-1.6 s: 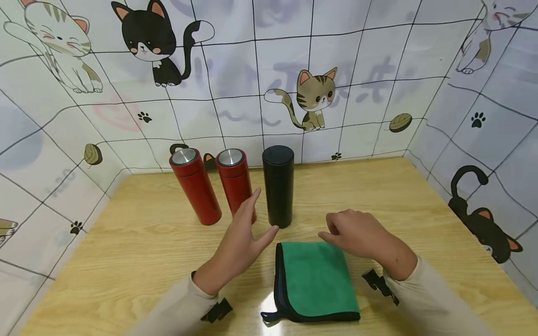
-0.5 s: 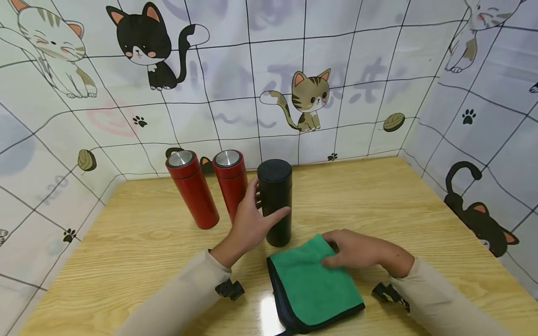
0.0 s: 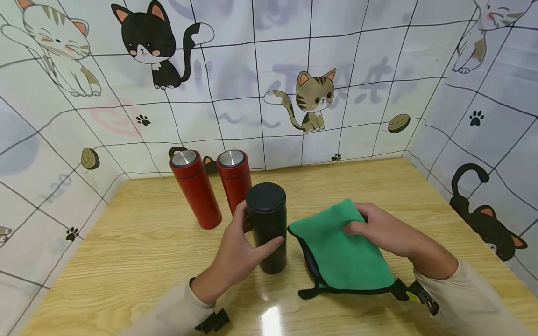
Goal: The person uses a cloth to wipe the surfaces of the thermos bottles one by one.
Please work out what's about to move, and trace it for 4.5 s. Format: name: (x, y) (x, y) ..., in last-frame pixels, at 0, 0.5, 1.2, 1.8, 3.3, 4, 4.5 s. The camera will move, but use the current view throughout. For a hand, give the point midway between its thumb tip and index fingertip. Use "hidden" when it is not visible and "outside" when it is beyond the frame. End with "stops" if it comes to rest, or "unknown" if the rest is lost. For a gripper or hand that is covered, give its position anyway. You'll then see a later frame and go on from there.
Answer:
black thermos bottle: (269, 231) (278, 246) (276, 247) (276, 246) (275, 245) (275, 248) (276, 250)
green cloth with black trim: (340, 252) (309, 232) (311, 242) (312, 242) (313, 250) stops
left hand: (275, 218) (283, 233) (281, 235) (281, 235) (281, 235) (280, 238) (278, 240)
right hand: (340, 223) (302, 214) (301, 218) (302, 226) (301, 229) (298, 231) (302, 227)

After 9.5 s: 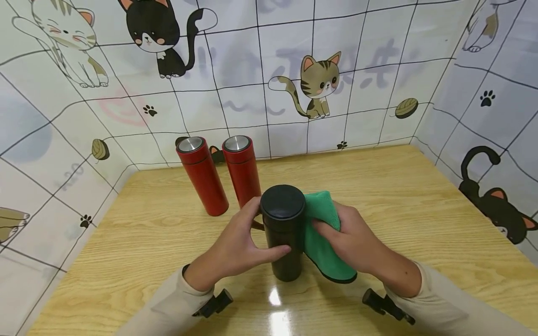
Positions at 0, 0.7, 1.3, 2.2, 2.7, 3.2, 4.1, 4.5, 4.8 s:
black thermos bottle: (285, 235) (285, 234) (284, 234) (282, 236) (274, 230) (271, 227) (270, 225) (267, 225) (256, 222)
green cloth with black trim: (323, 237) (323, 239) (324, 239) (323, 238) (327, 216) (308, 210) (314, 211) (311, 240) (305, 239)
left hand: (287, 225) (284, 223) (284, 222) (293, 224) (286, 225) (283, 221) (284, 218) (281, 213) (266, 204)
right hand: (309, 215) (310, 216) (312, 218) (312, 211) (327, 198) (314, 215) (320, 206) (309, 208) (301, 212)

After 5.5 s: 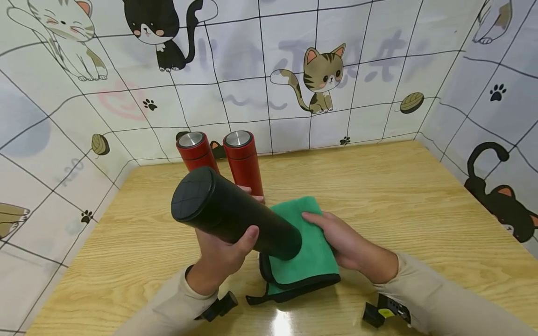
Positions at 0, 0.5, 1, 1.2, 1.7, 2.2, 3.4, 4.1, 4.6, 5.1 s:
black thermos bottle: (242, 217) (237, 215) (263, 182) (287, 179) (299, 174) (298, 169) stops
red thermos bottle with silver top: (245, 170) (245, 170) (245, 170) (245, 170) (245, 170) (245, 170) (245, 188) (273, 232) stops
green cloth with black trim: (303, 250) (303, 255) (309, 295) (309, 299) (311, 296) (308, 295) (318, 225) (311, 214) (310, 229) (308, 223)
left hand: (245, 205) (245, 204) (272, 167) (296, 163) (309, 157) (298, 163) (250, 176) (280, 219) stops
right hand: (298, 219) (300, 229) (312, 279) (309, 289) (310, 287) (310, 285) (320, 202) (313, 200) (301, 218) (307, 212)

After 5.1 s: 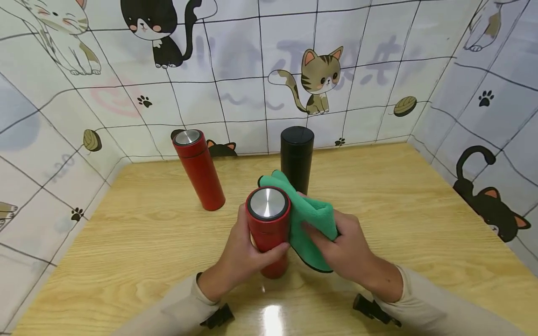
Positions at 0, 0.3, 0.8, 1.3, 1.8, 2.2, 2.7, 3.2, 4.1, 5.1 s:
green cloth with black trim: (306, 222) (308, 229) (307, 227) (307, 223) (309, 229) (312, 228) (313, 233) stops

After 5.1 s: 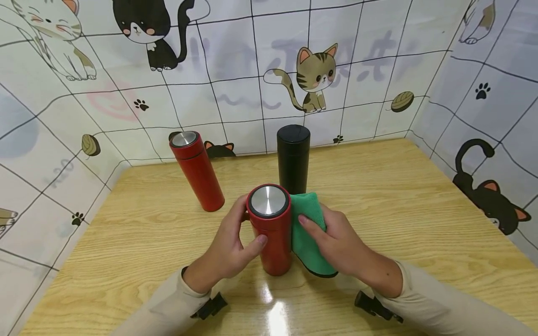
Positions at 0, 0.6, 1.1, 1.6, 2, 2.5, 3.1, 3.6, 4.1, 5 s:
red thermos bottle with silver top: (272, 231) (271, 235) (268, 235) (261, 231) (259, 231) (261, 232) (263, 234) (266, 231) (252, 223) (236, 191)
green cloth with black trim: (309, 233) (310, 234) (306, 237) (307, 232) (310, 215) (298, 215) (296, 217) (311, 247) (305, 245) (299, 253)
left hand: (269, 214) (275, 221) (274, 218) (275, 217) (271, 218) (271, 221) (274, 223) (281, 216) (264, 203) (238, 169)
right hand: (298, 212) (300, 211) (295, 216) (304, 209) (309, 203) (298, 217) (300, 221) (299, 213) (296, 215) (293, 222)

